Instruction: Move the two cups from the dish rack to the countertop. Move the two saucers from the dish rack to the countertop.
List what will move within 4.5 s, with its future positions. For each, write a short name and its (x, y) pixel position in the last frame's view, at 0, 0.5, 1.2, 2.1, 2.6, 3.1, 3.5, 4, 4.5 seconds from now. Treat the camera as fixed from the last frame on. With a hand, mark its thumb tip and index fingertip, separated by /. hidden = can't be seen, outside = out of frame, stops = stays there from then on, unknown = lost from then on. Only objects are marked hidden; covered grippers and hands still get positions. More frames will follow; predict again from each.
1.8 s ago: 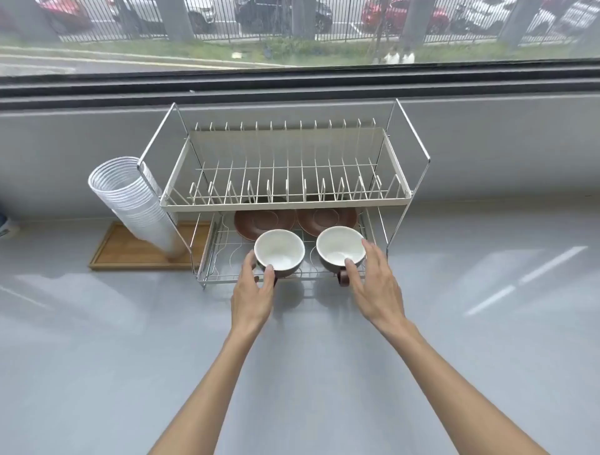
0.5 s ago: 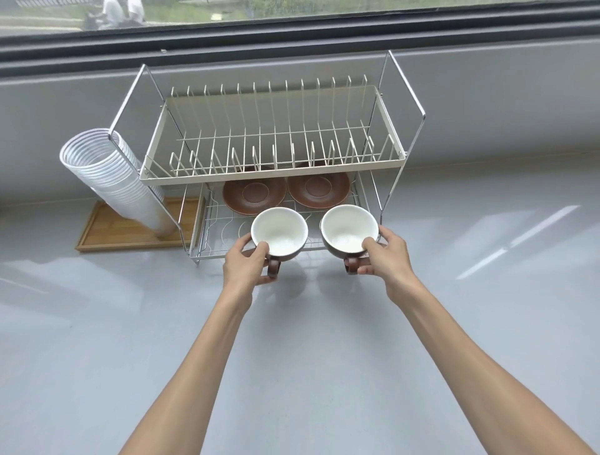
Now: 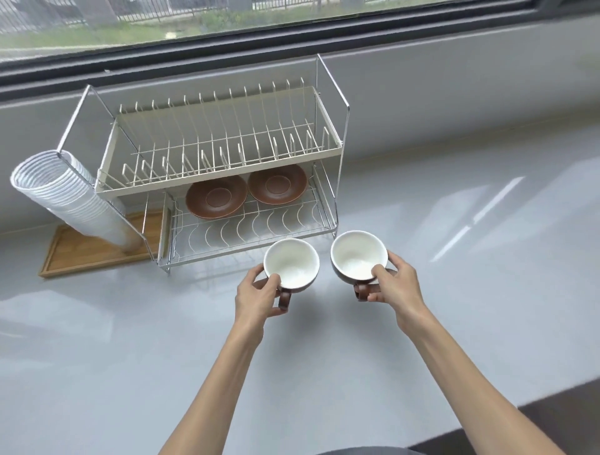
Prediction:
brown cup with white interior: (292, 265) (362, 252) (379, 229) stops
brown cup with white interior: (359, 256) (430, 254) (442, 236) stops
left hand: (274, 283)/(269, 265) (349, 266)/(340, 251) (369, 242)/(355, 231) (373, 245)/(359, 235) (355, 275)/(346, 265) (281, 258)/(274, 234) (268, 241)/(258, 219) (270, 197)/(256, 186) (268, 187)/(250, 184)
right hand: (379, 275)/(374, 252) (450, 273)/(448, 253) (460, 254)/(460, 237) (454, 250)/(459, 235) (432, 262)/(436, 254) (330, 259)/(332, 232) (301, 236)/(306, 210) (287, 198)/(292, 180) (273, 178)/(302, 141)

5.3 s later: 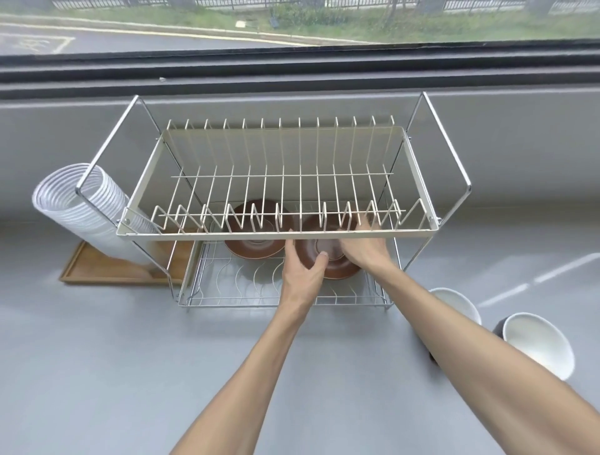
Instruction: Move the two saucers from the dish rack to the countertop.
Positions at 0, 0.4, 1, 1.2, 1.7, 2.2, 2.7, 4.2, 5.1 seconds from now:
brown saucer: (329, 247) (324, 274) (349, 361) (368, 390) (456, 450) outside outside outside outside
left hand: (325, 253)/(300, 229) (314, 278)/(289, 254) (323, 355)/(317, 334) (346, 386)/(337, 361) (457, 446)/(431, 406) outside/(498, 422) outside/(501, 422) (260, 350)/(251, 311) (235, 256)/(223, 246)
right hand: (340, 232)/(353, 225) (340, 262)/(356, 240) (380, 355)/(394, 325) (401, 383)/(416, 353) (500, 454)/(509, 427) outside outside (327, 354)/(330, 330) (275, 241)/(282, 223)

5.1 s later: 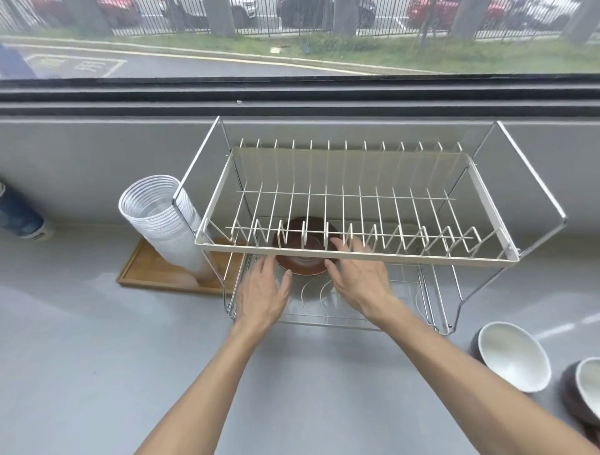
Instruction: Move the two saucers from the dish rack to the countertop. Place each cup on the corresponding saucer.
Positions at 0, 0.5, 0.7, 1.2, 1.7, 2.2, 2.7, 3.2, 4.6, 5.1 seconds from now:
brown saucer: (307, 246) (308, 246) (309, 248) (316, 270) (345, 323) (411, 414) (450, 452) outside stops
left hand: (287, 271)/(274, 260) (292, 235)/(273, 234) (292, 233)/(272, 233) (291, 256)/(281, 253) (314, 305)/(297, 293) (381, 389)/(358, 364) (429, 420)/(401, 392) (446, 429)/(414, 400) outside/(502, 412) outside
right hand: (328, 259)/(335, 242) (322, 241)/(334, 231) (319, 241)/(334, 232) (334, 262)/(345, 256) (374, 319)/(379, 298) (463, 423)/(454, 390) outside/(495, 442) outside/(499, 454) outside outside

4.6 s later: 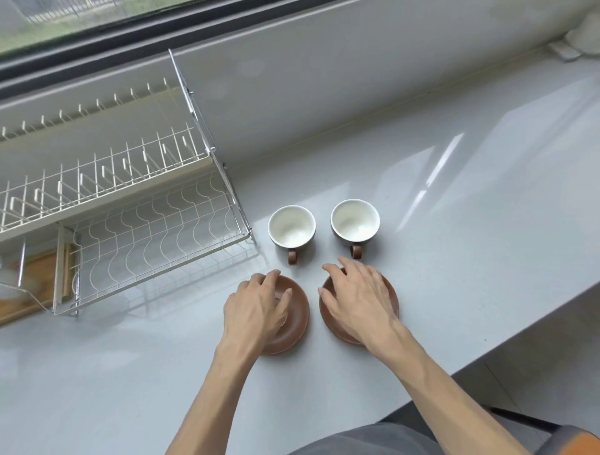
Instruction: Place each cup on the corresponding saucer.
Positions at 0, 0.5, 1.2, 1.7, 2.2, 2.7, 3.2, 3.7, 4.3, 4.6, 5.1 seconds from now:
brown cup with white interior: (354, 221) (354, 221) (355, 223) (362, 224) (363, 267) (361, 298) stops
left hand: (286, 286)/(277, 266) (346, 234)/(332, 210) (342, 217)/(331, 214) (345, 218)/(338, 213) (344, 258)/(340, 254) (340, 289)/(339, 287) (343, 288)/(338, 285) (324, 281)/(317, 270) (283, 238)/(269, 219) (280, 226)/(267, 219) (279, 233)/(272, 226)
right hand: (323, 288)/(328, 267) (359, 238)/(370, 218) (367, 210)/(369, 213) (376, 216)/(378, 211) (374, 263)/(378, 253) (372, 294)/(375, 284) (374, 294)/(380, 283) (363, 269)/(371, 250) (310, 237)/(317, 213) (301, 222)/(315, 207) (299, 220)/(309, 216)

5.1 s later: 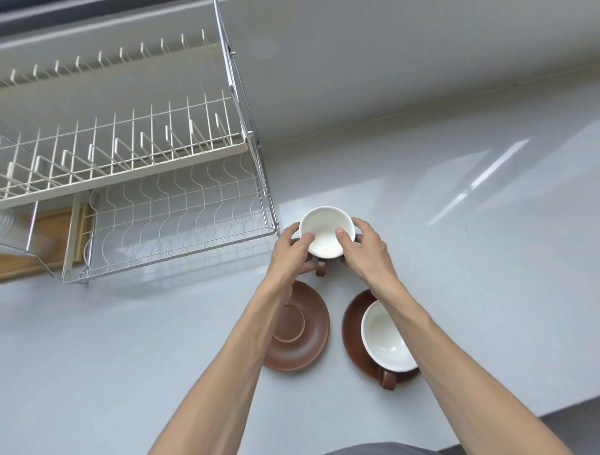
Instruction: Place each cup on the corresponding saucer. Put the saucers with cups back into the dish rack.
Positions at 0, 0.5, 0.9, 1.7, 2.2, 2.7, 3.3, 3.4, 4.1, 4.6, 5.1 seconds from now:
brown cup with white interior: (326, 233) (320, 252) (297, 304) (280, 330) (280, 323) (284, 323) (284, 323) (284, 323) (276, 324) (233, 313) (195, 255)
brown saucer: (289, 325) (289, 325) (289, 325) (289, 325) (289, 325) (289, 325) (289, 325) (289, 325) (279, 330) (239, 322) (206, 270)
left hand: (310, 237)/(302, 225) (304, 254)/(295, 241) (276, 313)/(272, 296) (254, 335)/(255, 321) (262, 328)/(255, 313) (260, 334)/(256, 314) (238, 325)/(237, 305) (240, 320)/(238, 304) (242, 320)/(250, 312) (192, 317)/(203, 301) (155, 260)/(164, 249)
right hand: (337, 228)/(347, 221) (331, 249)/(341, 236) (310, 304)/(320, 284) (287, 332)/(302, 310) (288, 325)/(300, 305) (301, 324)/(310, 306) (298, 304)/(304, 287) (301, 304)/(302, 291) (302, 302)/(299, 317) (256, 286)/(251, 294) (218, 227)/(221, 252)

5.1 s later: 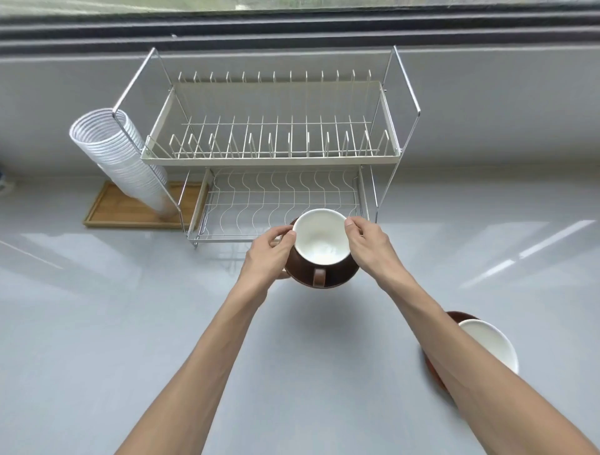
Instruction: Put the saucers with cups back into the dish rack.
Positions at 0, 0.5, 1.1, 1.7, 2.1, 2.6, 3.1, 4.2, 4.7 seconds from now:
brown cup with white interior: (322, 238) (318, 198) (321, 192) stops
brown cup with white interior: (488, 346) (488, 346) (488, 346) (488, 346) (488, 346) (488, 346) (488, 346) (478, 352) (416, 332)
brown saucer: (455, 356) (455, 356) (455, 356) (455, 356) (455, 356) (455, 356) (455, 356) (457, 357) (404, 341)
brown saucer: (321, 254) (318, 212) (321, 206) stops
left hand: (291, 233)/(296, 227) (294, 193)/(298, 189) (298, 185)/(295, 189) (303, 195)/(300, 193) (323, 242)/(320, 227) (373, 289)/(370, 261) (449, 334)/(439, 299) (458, 328)/(448, 315) (395, 311)/(384, 295)
right hand: (349, 218)/(347, 240) (344, 177)/(338, 194) (349, 179)/(340, 183) (340, 185)/(340, 186) (347, 227)/(347, 218) (399, 294)/(408, 272) (478, 347)/(491, 328) (506, 345)/(504, 364) (444, 316)/(433, 335)

